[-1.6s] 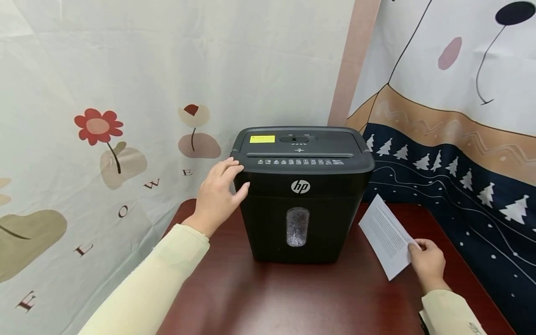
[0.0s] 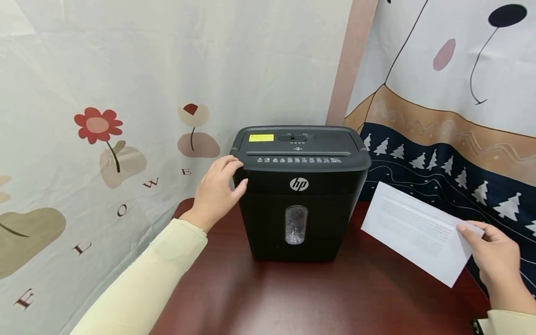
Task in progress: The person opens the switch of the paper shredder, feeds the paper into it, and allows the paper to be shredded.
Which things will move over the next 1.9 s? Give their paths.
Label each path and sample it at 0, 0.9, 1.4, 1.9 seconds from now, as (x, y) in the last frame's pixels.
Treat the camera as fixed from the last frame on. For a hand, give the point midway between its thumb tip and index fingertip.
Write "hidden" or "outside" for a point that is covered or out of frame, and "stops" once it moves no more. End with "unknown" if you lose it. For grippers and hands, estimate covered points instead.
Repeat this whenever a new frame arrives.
white printed sheet of paper: (419, 233) (428, 226) (413, 221) (389, 206)
left hand: (236, 172) (243, 169) (258, 170) (275, 173)
right hand: (454, 225) (476, 216) (465, 207) (435, 188)

